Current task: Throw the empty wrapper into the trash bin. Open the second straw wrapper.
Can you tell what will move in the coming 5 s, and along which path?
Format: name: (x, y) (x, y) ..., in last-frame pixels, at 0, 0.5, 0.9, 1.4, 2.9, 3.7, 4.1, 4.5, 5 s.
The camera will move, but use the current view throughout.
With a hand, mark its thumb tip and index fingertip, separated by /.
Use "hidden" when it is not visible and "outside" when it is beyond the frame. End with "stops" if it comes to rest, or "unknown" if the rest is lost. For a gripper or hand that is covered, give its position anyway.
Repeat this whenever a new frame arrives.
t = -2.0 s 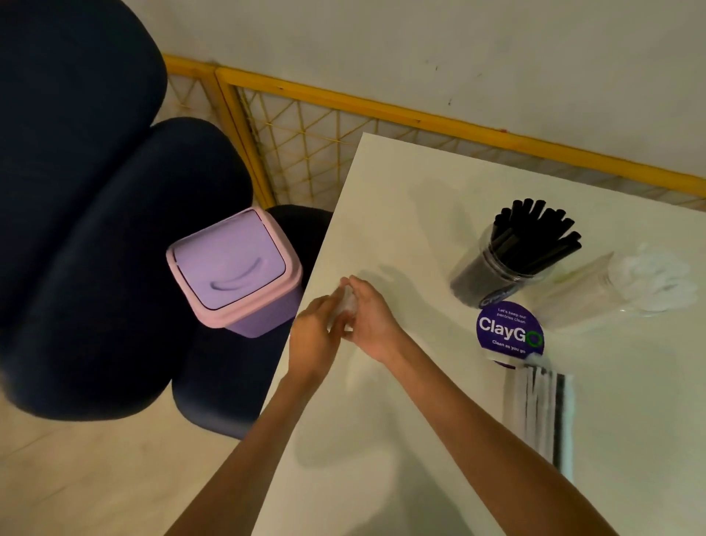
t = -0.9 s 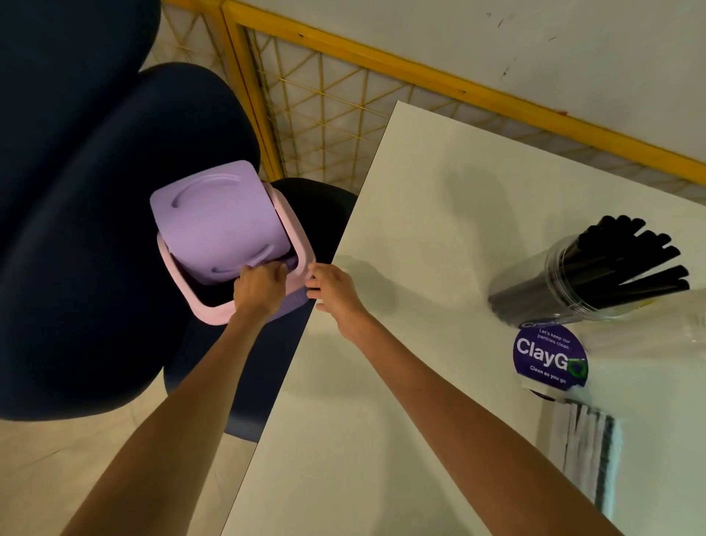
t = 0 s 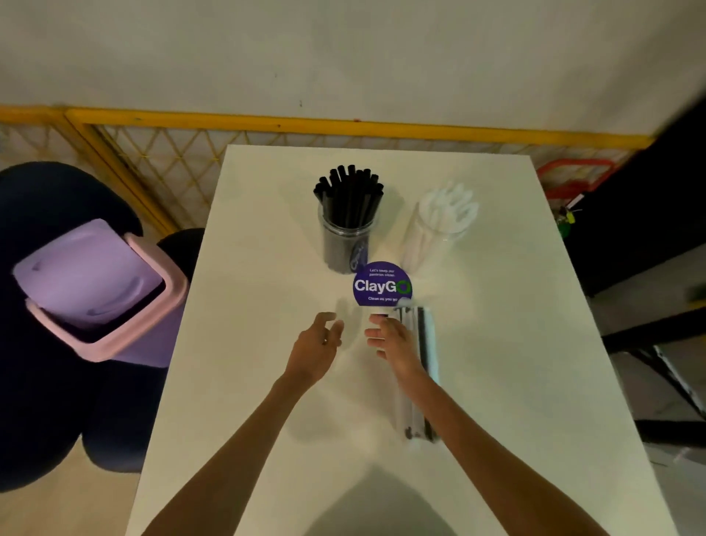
clear plastic bag of straws: (417, 370) (414, 370) (405, 368) (398, 376) (423, 361) (420, 366) (431, 373) (430, 390) (457, 383)
left hand: (340, 320)/(335, 315) (442, 369)/(383, 349) (433, 368)/(389, 359) (422, 372)/(397, 362) (455, 358)/(437, 342) (427, 380)/(406, 361) (423, 393)/(404, 370) (423, 394)/(402, 371) (401, 362)/(394, 365)
right hand: (380, 320)/(368, 322) (453, 341)/(435, 350) (460, 334)/(420, 354) (435, 344)/(414, 356) (435, 326)/(437, 337) (486, 310)/(486, 320) (561, 304)/(538, 301) (504, 333)/(492, 337) (501, 318)/(496, 336)

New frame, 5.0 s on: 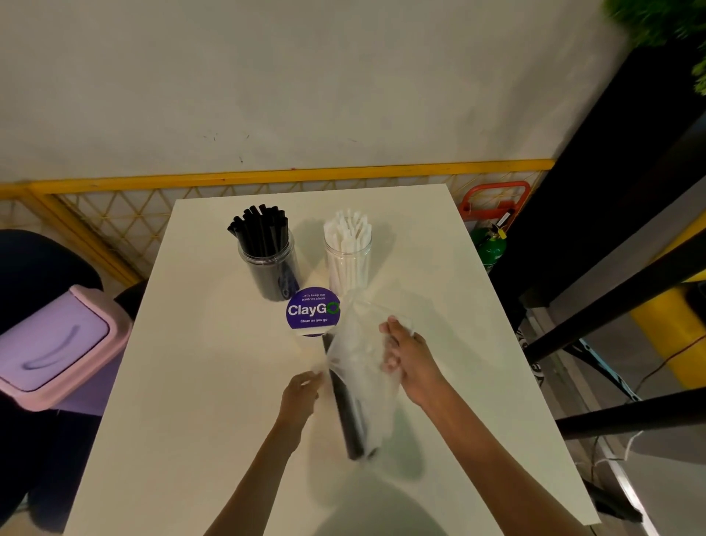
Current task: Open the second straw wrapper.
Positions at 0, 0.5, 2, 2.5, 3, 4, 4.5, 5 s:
clear plastic bag of straws: (360, 381) (358, 381) (345, 394) (344, 377) (363, 377) (347, 367) (337, 369) (324, 360)
left hand: (321, 372)/(320, 377) (348, 366)/(349, 372) (298, 368)/(301, 369) (292, 360)/(294, 352) (340, 398)/(321, 405) (302, 373)/(303, 371) (277, 367)/(280, 361) (267, 362)/(278, 363)
right hand: (387, 317)/(380, 332) (390, 315)/(393, 319) (391, 360)/(384, 374) (390, 350)/(383, 359) (425, 334)/(428, 333) (395, 340)/(394, 338) (393, 353)/(386, 346) (361, 338)/(370, 343)

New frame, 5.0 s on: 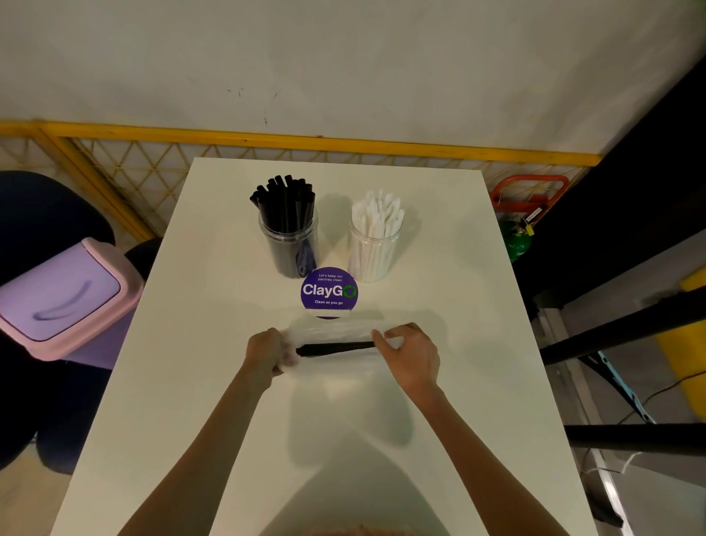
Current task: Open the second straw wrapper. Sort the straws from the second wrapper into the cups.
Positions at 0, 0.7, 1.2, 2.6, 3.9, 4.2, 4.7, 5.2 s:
clear plastic bag of straws: (339, 349) (348, 354) (342, 368) (336, 412) stops
bundle of black and white straws: hidden hidden hidden (333, 393) (312, 330) (339, 298) (366, 303) (371, 325)
left hand: (279, 343)/(289, 345) (344, 371)/(342, 339) (353, 375)/(344, 356) (326, 367)/(323, 366) (330, 297)/(329, 306) (354, 258)/(355, 274) (388, 264)/(382, 272) (380, 274)/(377, 281)
right hand: (379, 330)/(386, 335) (404, 357)/(388, 332) (372, 342)/(363, 315) (378, 348)/(369, 340) (378, 326)/(369, 332) (341, 312)/(337, 317) (349, 337)/(346, 323) (342, 335)/(346, 339)

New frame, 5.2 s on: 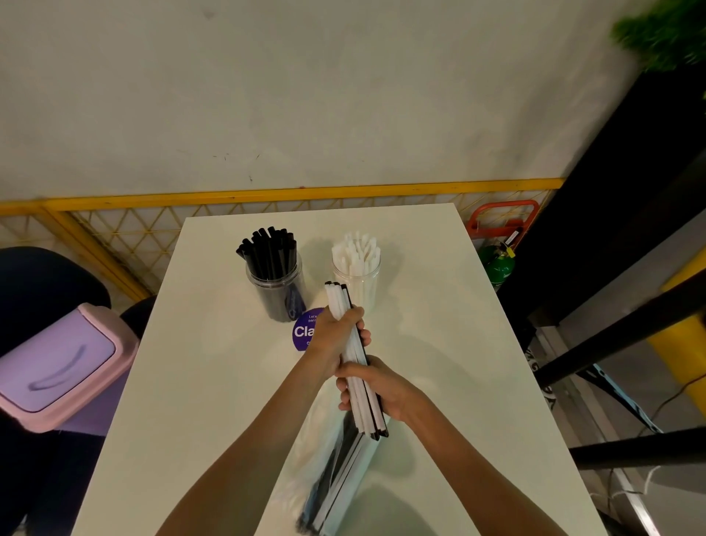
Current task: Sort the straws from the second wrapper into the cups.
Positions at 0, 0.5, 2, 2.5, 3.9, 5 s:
bundle of black and white straws: (356, 360) (379, 360) (417, 323) (416, 313) (403, 313) (355, 334)
small bunch of white straws: hidden hidden (325, 208) (345, 222) hidden hidden
small bunch of black straws: hidden hidden hidden hidden (392, 298) (320, 316)
left hand: (362, 310)/(359, 316) (367, 308)/(364, 312) (304, 181)/(295, 184) (331, 195)/(324, 193) (382, 260)/(379, 261) (318, 290)/(305, 261)
right hand: (329, 372)/(333, 377) (354, 353)/(356, 361) (396, 318)/(399, 323) (395, 308)/(398, 312) (393, 320)/(374, 309) (329, 332)/(313, 333)

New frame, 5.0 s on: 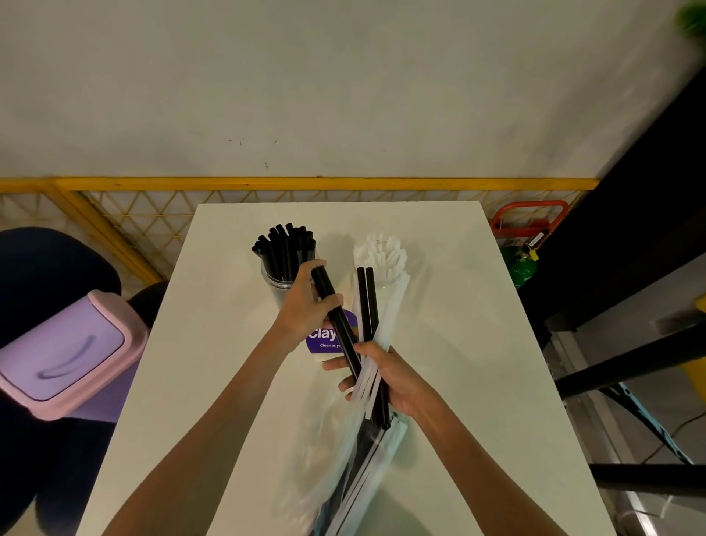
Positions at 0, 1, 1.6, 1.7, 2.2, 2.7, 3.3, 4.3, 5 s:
bundle of black and white straws: (377, 348) (353, 332) (347, 330) (346, 331) (367, 332) (400, 334) (436, 346) (442, 332) (438, 332)
small bunch of black straws: (340, 325) (269, 230) hidden hidden hidden hidden hidden hidden hidden
small bunch of white straws: hidden hidden hidden hidden hidden hidden (419, 343) (377, 214) (391, 256)
left hand: (340, 297)/(327, 265) (270, 211)/(245, 170) (283, 264)/(287, 241) (286, 264)/(288, 241) (344, 277)/(341, 272) (401, 293)/(387, 300) (419, 304)/(422, 310) (377, 185)/(366, 175) (394, 237)/(396, 209)
right hand: (350, 344)/(332, 343) (334, 321)/(318, 334) (349, 309)/(330, 347) (348, 309)/(333, 347) (357, 311)/(341, 335) (372, 336)/(387, 342) (422, 323)/(408, 344) (428, 315)/(411, 323) (423, 316)/(404, 321)

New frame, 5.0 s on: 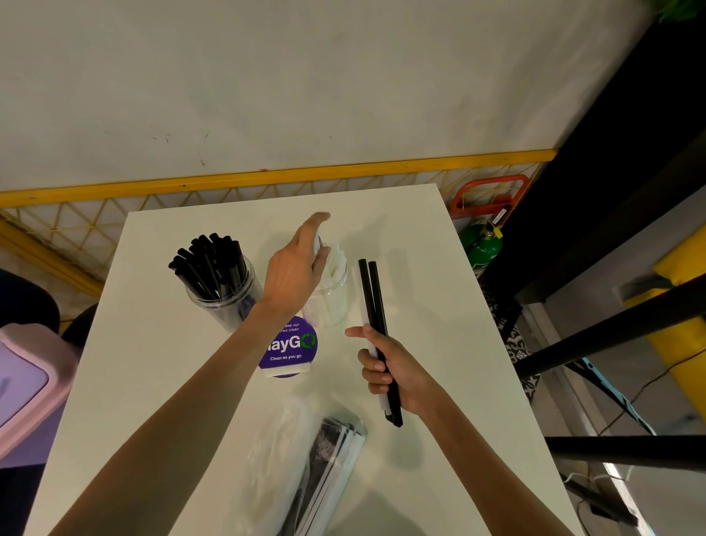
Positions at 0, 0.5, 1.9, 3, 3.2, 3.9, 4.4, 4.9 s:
bundle of black and white straws: (379, 343) (379, 343) (297, 357) (291, 353) (288, 354) (295, 360) stops
black straw: hidden hidden hidden hidden hidden (293, 357) (166, 258) (165, 258)
left hand: (325, 241)/(322, 210) (334, 275)/(327, 244) (126, 205)/(83, 170) (212, 282)/(213, 261) (210, 276)/(205, 250) (276, 303)/(268, 308) (134, 214)/(85, 166) (146, 222)/(115, 182)
right hand: (362, 326)/(343, 333) (362, 326)/(344, 336) (283, 345)/(276, 365) (278, 345)/(269, 359) (273, 346)/(262, 359) (289, 340)/(271, 363) (286, 346)/(277, 362) (286, 343)/(276, 359)

